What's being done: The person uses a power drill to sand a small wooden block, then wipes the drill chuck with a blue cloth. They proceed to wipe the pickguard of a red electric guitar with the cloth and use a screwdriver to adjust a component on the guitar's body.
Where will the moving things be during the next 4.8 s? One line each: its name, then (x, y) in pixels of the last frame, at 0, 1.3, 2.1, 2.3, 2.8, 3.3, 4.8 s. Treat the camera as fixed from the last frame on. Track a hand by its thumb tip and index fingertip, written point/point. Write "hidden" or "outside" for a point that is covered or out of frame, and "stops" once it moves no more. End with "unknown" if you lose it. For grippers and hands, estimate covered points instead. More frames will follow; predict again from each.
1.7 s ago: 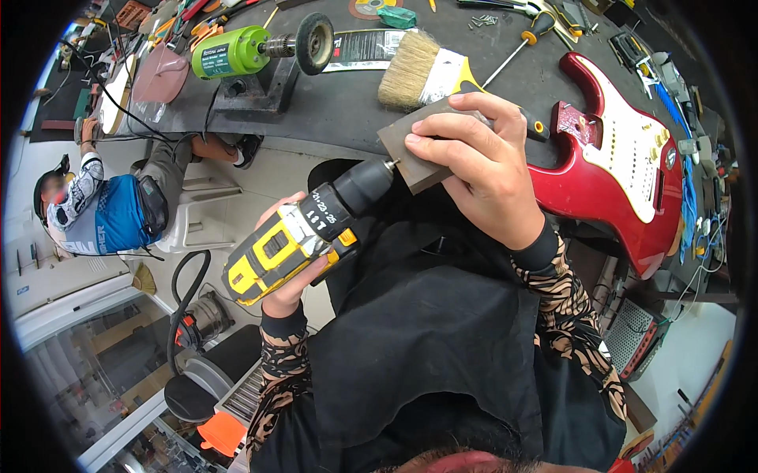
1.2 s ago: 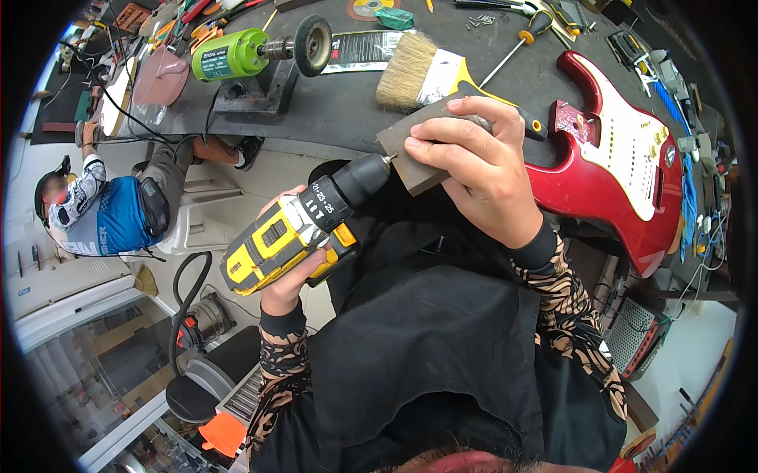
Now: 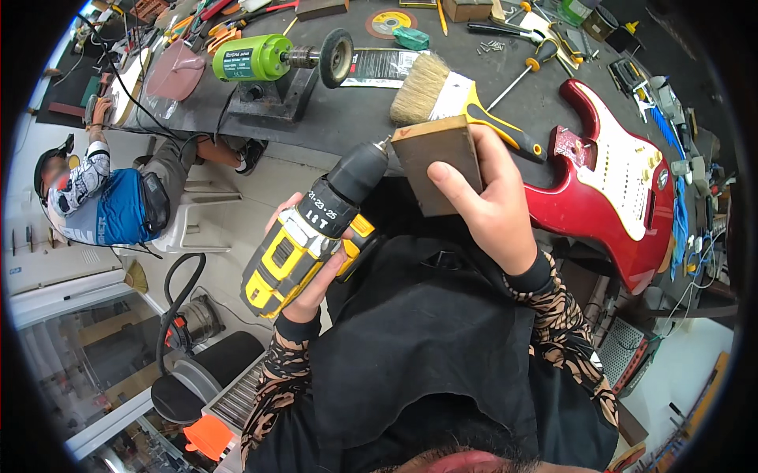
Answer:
yellow and black cordless drill: (310, 234) (308, 239) (343, 254) (346, 259) (354, 261) (352, 258) (311, 242)
brown sanding block: (438, 166) (435, 173) (441, 191) (440, 186) (437, 181) (437, 178) (443, 204)
left hand: (336, 256)/(296, 195) (333, 273)/(302, 200) (351, 262)/(307, 223) (350, 266)/(316, 228) (329, 257)/(341, 232) (378, 258)/(327, 226) (330, 264)/(293, 201)
right hand: (431, 170)/(439, 133) (436, 197)/(421, 140) (465, 178)/(420, 127) (455, 163)/(422, 126) (448, 165)/(425, 129) (460, 149)/(422, 123) (440, 215)/(404, 171)

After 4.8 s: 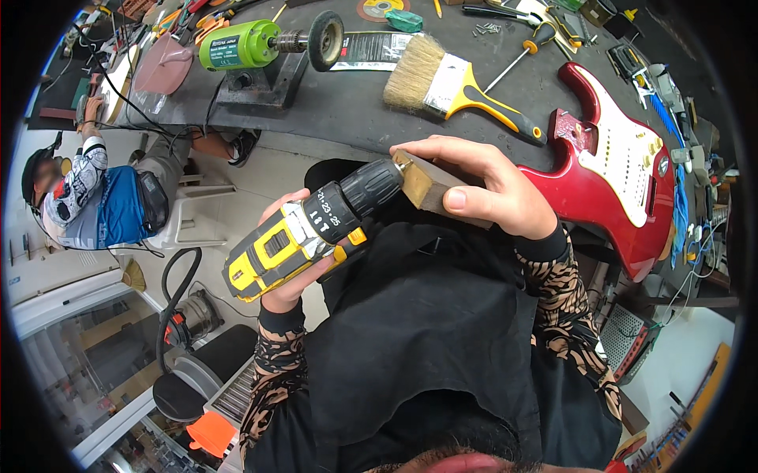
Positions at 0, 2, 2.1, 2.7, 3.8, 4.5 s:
yellow and black cordless drill: (304, 232) (303, 227) (301, 226) (225, 249) (216, 253) (215, 251)
brown sanding block: (441, 189) (436, 185) (436, 179) hidden (476, 46) (476, 46)
left hand: (325, 254)/(285, 190) (319, 253)/(283, 187) (318, 253)/(281, 186) (245, 251)/(237, 228) (230, 260)/(225, 236) (230, 257)/(227, 232)
right hand: (438, 200)/(400, 155) (435, 195)/(409, 141) (437, 187)/(415, 130) (245, 97)/(230, 95) (263, 96)/(257, 88) (261, 103)/(256, 94)

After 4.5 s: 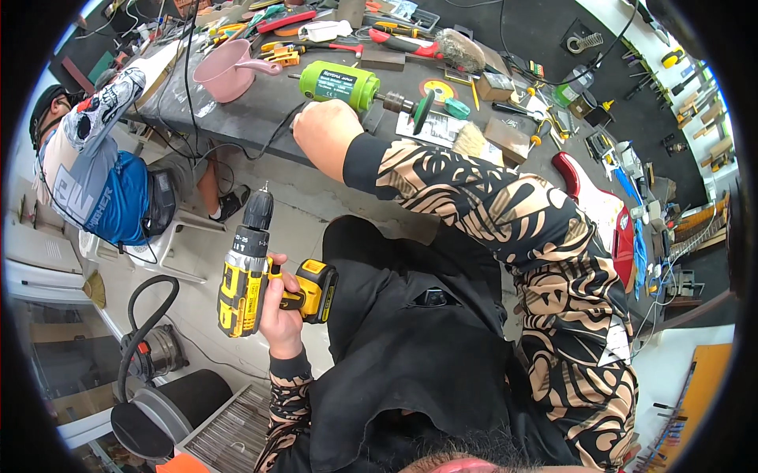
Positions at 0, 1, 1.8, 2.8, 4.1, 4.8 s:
yellow and black cordless drill: (255, 272) (316, 241) (350, 198) (346, 186) (344, 180) (344, 179)
left hand: (273, 280)/(270, 256) (349, 261)/(295, 211) (359, 222)/(363, 208) (348, 212)/(356, 189) (341, 206)/(354, 186) (340, 204)/(353, 186)
right hand: (326, 143)/(321, 133) (385, 209)/(373, 207) (385, 175)/(381, 203) (379, 166)/(375, 197) stops

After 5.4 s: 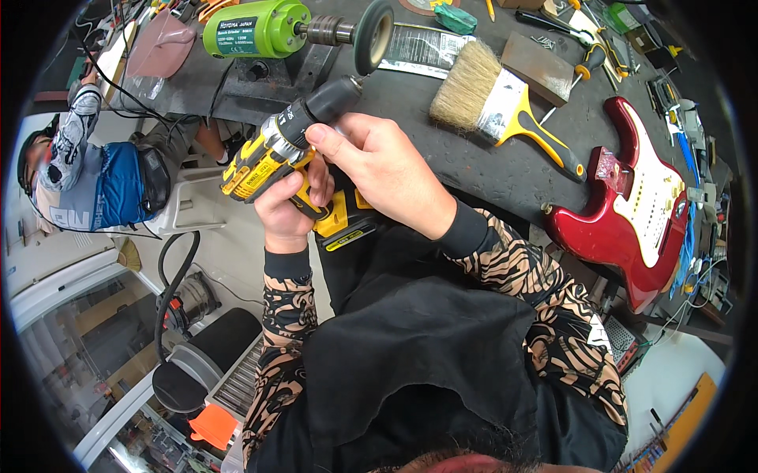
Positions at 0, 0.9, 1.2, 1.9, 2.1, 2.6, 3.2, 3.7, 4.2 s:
yellow and black cordless drill: (284, 148) (281, 143) (281, 144) (319, 187) (322, 190) (340, 194) (332, 217) (250, 254) (263, 247)
left hand: (287, 177)/(311, 145) (283, 172)/(308, 140) (282, 171)/(307, 141) (349, 199)/(292, 154) (350, 198)/(293, 158) (356, 188)/(308, 168) (301, 210)/(300, 183) (273, 230)/(208, 254) (281, 225)/(218, 249)
right hand: (312, 130)/(325, 164) (311, 127)/(319, 160) (311, 126)/(323, 159) (357, 146)/(329, 164) (362, 147)/(327, 161) (372, 145)/(333, 152) (335, 143)/(302, 154) (273, 109)/(260, 69) (275, 112)/(260, 67)

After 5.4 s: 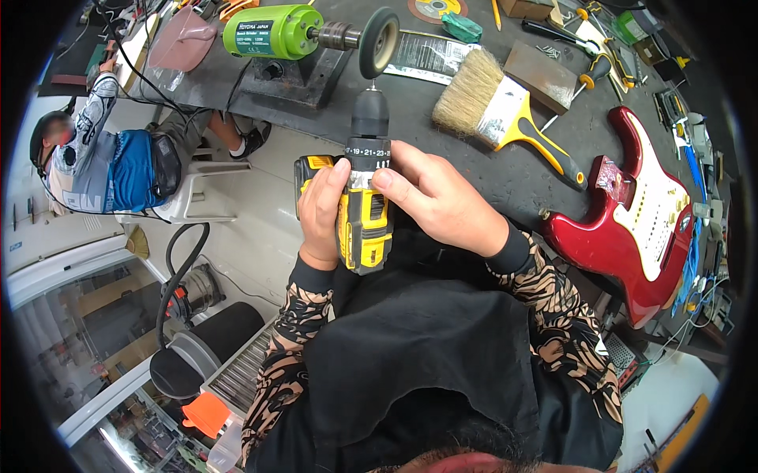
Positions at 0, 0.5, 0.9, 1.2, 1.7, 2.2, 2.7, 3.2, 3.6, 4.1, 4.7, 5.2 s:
right hand: (374, 176)/(370, 173) (373, 173)/(373, 172) (374, 172)/(375, 173) (376, 172)/(373, 169) (378, 171)/(368, 166) (378, 169)/(369, 166) (381, 167)/(370, 163) (381, 166)/(367, 159) (383, 162)/(366, 153) (382, 161)/(366, 150) (381, 163)/(364, 151) (379, 167)/(365, 156)

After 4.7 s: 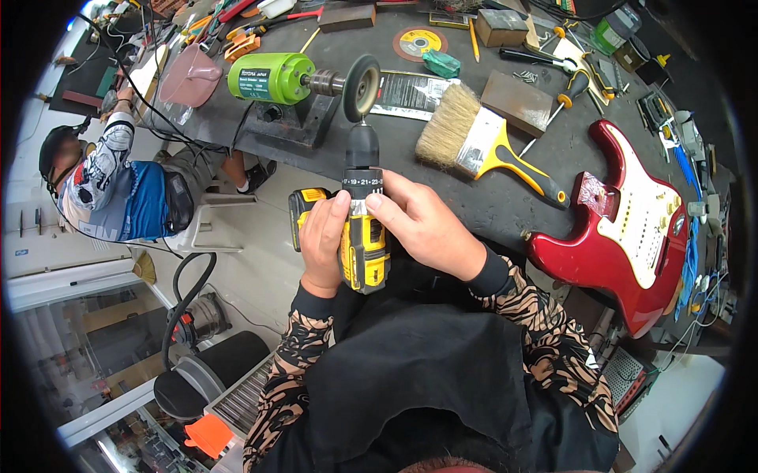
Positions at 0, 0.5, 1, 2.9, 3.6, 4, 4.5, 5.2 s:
yellow and black cordless drill: (362, 210) (362, 214) (362, 216) (381, 235) (387, 215) stops
left hand: (360, 216)/(344, 191) (361, 219)/(343, 196) (359, 220)/(342, 198) (380, 243)/(374, 218) (378, 225)/(371, 180) (376, 224)/(369, 179) (377, 225)/(367, 178) (375, 226)/(362, 177)
right hand: (370, 197)/(356, 186) (368, 201)/(357, 191) (367, 203)/(357, 192) (380, 239)/(362, 206) (382, 181)/(377, 187) (380, 181)/(378, 187) stops

